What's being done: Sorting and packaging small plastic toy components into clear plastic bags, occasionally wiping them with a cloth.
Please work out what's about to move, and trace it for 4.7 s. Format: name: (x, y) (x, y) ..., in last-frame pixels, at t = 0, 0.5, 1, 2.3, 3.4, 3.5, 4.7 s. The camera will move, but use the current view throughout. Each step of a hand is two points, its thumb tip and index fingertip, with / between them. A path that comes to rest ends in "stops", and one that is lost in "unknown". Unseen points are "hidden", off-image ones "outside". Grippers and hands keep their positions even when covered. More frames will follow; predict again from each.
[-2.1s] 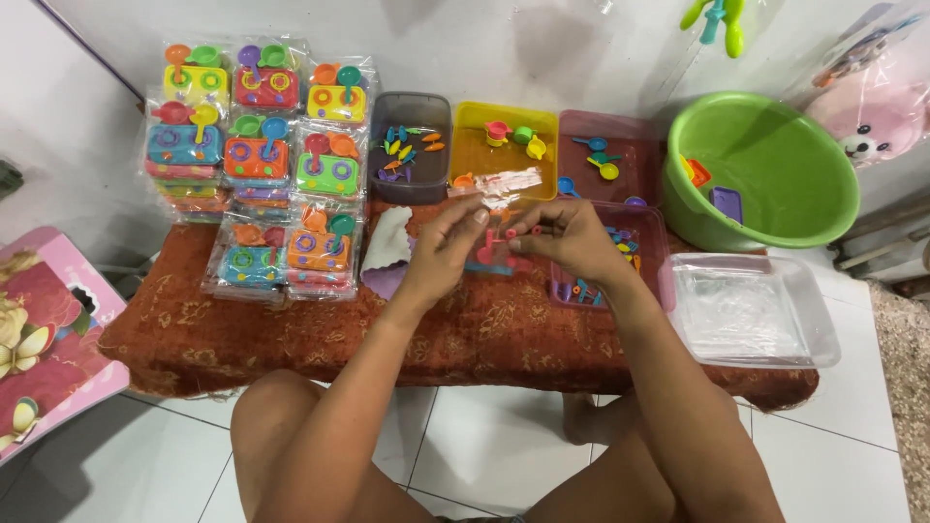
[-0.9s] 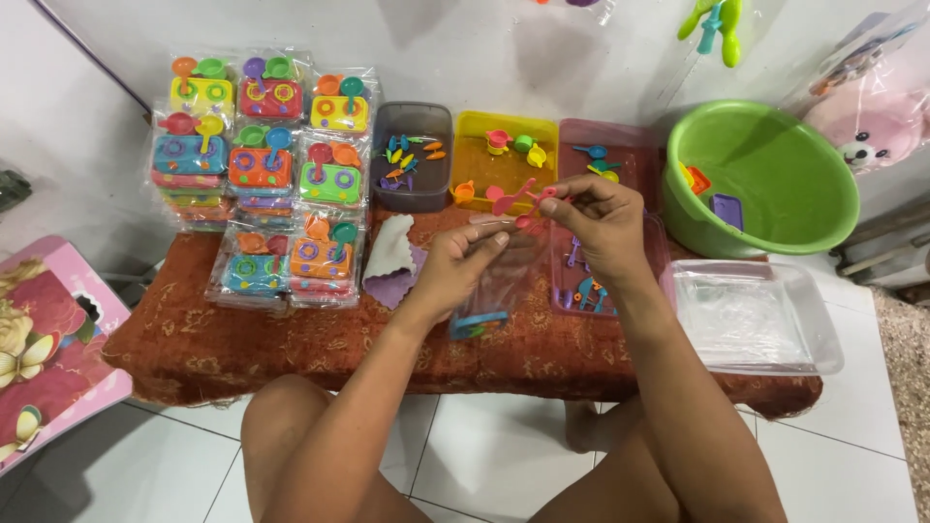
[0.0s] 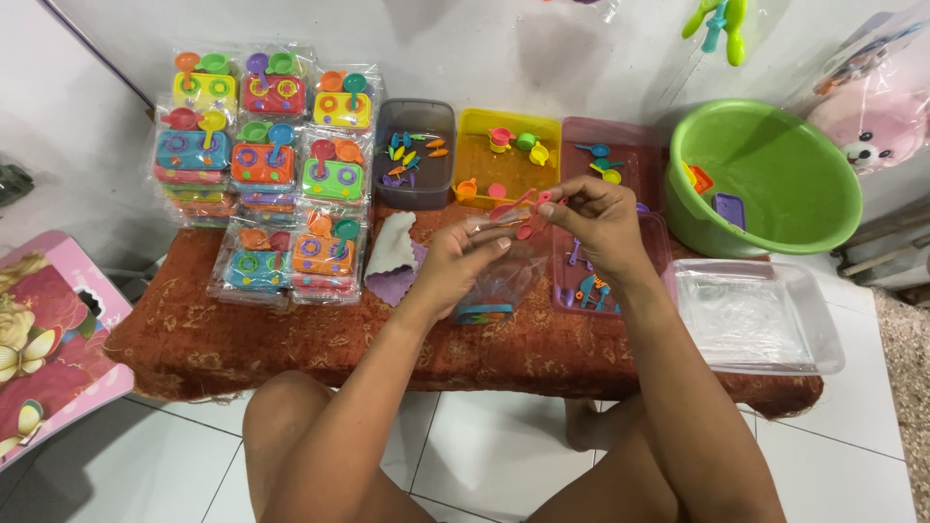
clear plastic bag with blue toy stove: (496, 270) (496, 273) (493, 272) (491, 239) (512, 233) (514, 234) (520, 211)
pink toy utensil set: (520, 214) (520, 211) (504, 237) (493, 229) (525, 199) (525, 204) (513, 245)
left hand: (510, 245)/(514, 219) (487, 221)/(507, 221) (482, 208)/(508, 211) (473, 199)/(491, 195) (512, 271)/(522, 261) (512, 273)/(523, 260) (510, 278)/(515, 267)
right hand: (536, 211)/(543, 199) (539, 208)/(548, 193) (518, 232)/(524, 211) (503, 245)/(500, 213) (561, 182)/(554, 178) (560, 185)/(555, 172) (540, 215)/(537, 202)

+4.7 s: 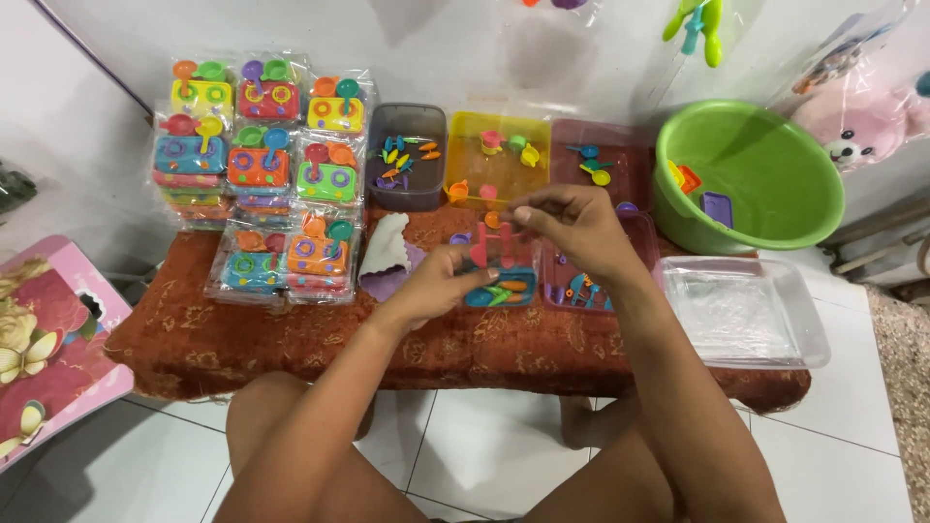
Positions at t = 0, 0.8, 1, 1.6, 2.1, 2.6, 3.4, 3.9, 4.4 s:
clear plastic bag with blue toy stove: (503, 211) (517, 176) (519, 174) (547, 176) (554, 186) (542, 177) (534, 184) (531, 176) (503, 171)
pink toy utensil set: (497, 244) (508, 217) (505, 223) (527, 224) (527, 231) (523, 232) (520, 234) (515, 240) (515, 231)
left hand: (495, 277)/(500, 267) (492, 249)/(498, 237) (492, 247)/(498, 233) (505, 249)/(512, 233) (503, 247)/(513, 231) (502, 257)/(507, 218) (508, 251)/(509, 228) (521, 255)/(510, 219) (490, 219)/(498, 213)
right hand: (521, 214)/(518, 201) (535, 199)/(536, 195) (525, 209)/(530, 195) (534, 206)/(542, 191) (532, 206)/(535, 197) (537, 204)/(538, 195) (546, 195)/(547, 186) (542, 203)/(546, 196) (542, 248)/(530, 193)

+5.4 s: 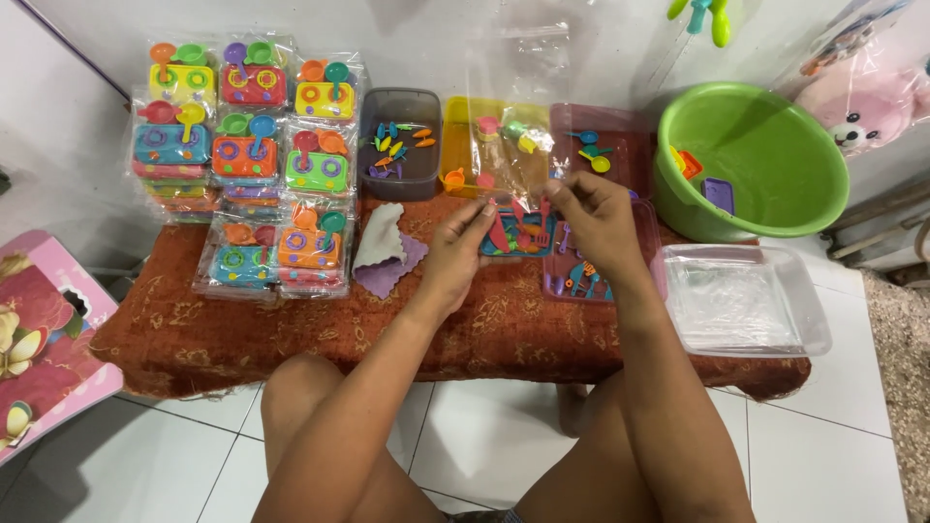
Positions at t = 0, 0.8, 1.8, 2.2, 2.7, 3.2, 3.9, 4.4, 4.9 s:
clear plastic bag with blue toy stove: (514, 157) (528, 197) (439, 195) (452, 199) (476, 210) (470, 238) (475, 255) (495, 257) (496, 263)
small purple toy pan: hidden hidden hidden hidden hidden (490, 251) (542, 195) (537, 177) (536, 190)
left hand: (492, 204)/(503, 196) (528, 249)/(495, 185) (386, 170)/(410, 170) (391, 170)/(430, 168) (430, 187)/(449, 185) (445, 176)/(450, 164) (483, 211)/(490, 209) (517, 232)/(519, 224) (521, 236)/(521, 231)
right hand: (542, 194)/(543, 193) (551, 187)/(556, 188) (455, 236)/(454, 195) (468, 224)/(469, 201) (500, 206)/(495, 211) (493, 265)/(498, 259) (540, 212)/(550, 184) (514, 218)/(546, 165) (520, 214)/(538, 186)

